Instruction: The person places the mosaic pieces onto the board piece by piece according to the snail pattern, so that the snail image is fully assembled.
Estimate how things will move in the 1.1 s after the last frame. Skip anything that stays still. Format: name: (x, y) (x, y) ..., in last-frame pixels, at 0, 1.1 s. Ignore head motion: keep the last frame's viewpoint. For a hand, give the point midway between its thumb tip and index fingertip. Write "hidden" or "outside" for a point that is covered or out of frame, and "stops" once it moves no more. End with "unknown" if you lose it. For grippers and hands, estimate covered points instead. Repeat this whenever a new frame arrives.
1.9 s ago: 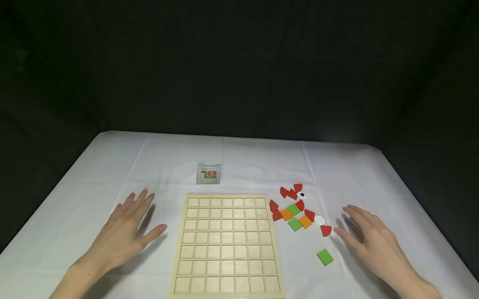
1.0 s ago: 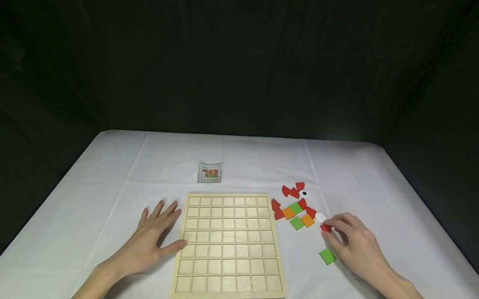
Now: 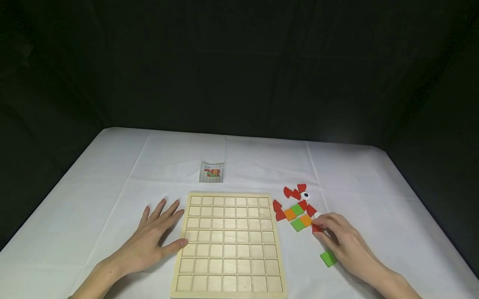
red quarter-circle tile: (317, 228) (290, 226)
right hand: (318, 227) (292, 224)

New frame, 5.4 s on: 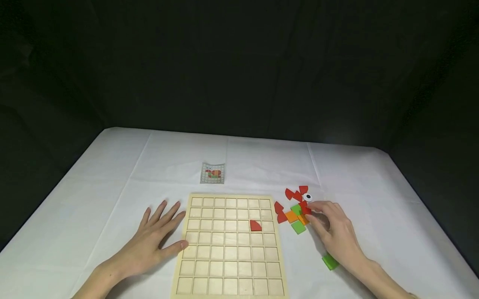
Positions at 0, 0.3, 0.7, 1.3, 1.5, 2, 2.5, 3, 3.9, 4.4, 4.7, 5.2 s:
red quarter-circle tile: (306, 210) (290, 222) (268, 239) (260, 243) (259, 242) (255, 240) stops
green square tile: (330, 262) (330, 262) (330, 262) (330, 262) (330, 262) (330, 262) (330, 262) (330, 262) (330, 262) (330, 262) (343, 261) (364, 260)
right hand: (312, 210) (297, 221) (276, 236) (267, 237) (268, 236) (267, 235) (259, 237) (263, 232) (262, 233) (277, 226) (302, 217) (310, 219)

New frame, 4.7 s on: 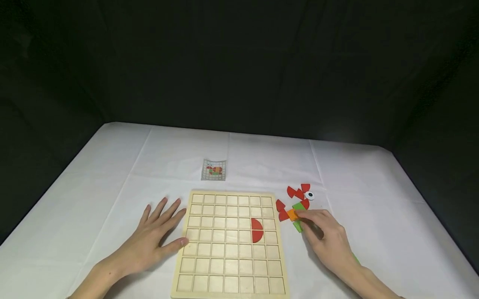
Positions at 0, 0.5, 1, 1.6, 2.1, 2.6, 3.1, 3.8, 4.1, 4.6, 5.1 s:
orange square tile: (306, 217) (304, 218) (302, 218) (291, 221) (275, 226) (257, 229) (244, 226) stops
green square tile: (345, 260) (367, 260) stops
right hand: (304, 215) (313, 218) (310, 218) (301, 221) (285, 226) (267, 228) (255, 225) (256, 223) (270, 217) (295, 212) (296, 213)

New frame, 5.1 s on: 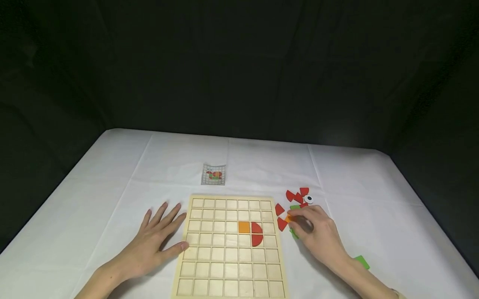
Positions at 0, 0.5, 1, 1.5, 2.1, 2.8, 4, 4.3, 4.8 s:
orange square tile: (289, 218) (294, 216) (292, 218) (266, 232) (257, 234) (244, 239) stops
green square tile: (294, 235) (301, 232) hidden hidden (302, 229) stops
right hand: (295, 216) (302, 214) (299, 216) (275, 230) (265, 232) (252, 238) (304, 209) (316, 205) (318, 205)

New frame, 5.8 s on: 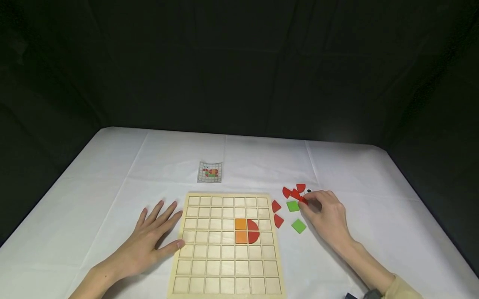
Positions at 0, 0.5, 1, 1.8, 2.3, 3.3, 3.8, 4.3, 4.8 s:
red quarter-circle tile: (303, 200) (304, 201) (280, 215) (243, 230) (237, 228) (229, 225) stops
right hand: (308, 198) (308, 199) (284, 213) (252, 228) (248, 225) (256, 218) (284, 216) (289, 219) (287, 222)

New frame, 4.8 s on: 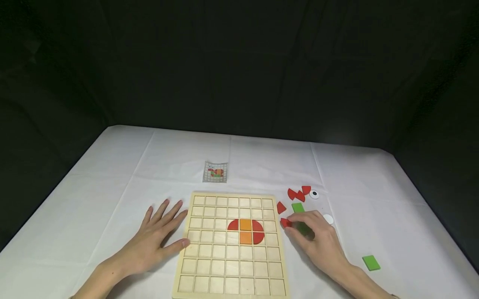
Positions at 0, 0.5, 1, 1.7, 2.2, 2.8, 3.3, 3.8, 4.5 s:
red quarter-circle tile: (285, 223) (259, 235) (241, 235) (232, 236) stops
red quarter-circle tile: (281, 208) (281, 208) (281, 208) (281, 208) (281, 208) (281, 208) (280, 209) (281, 210) (284, 217)
right hand: (292, 223) (269, 235) (250, 234) (241, 235) (242, 235) (256, 229) (286, 209) (287, 207) (292, 215)

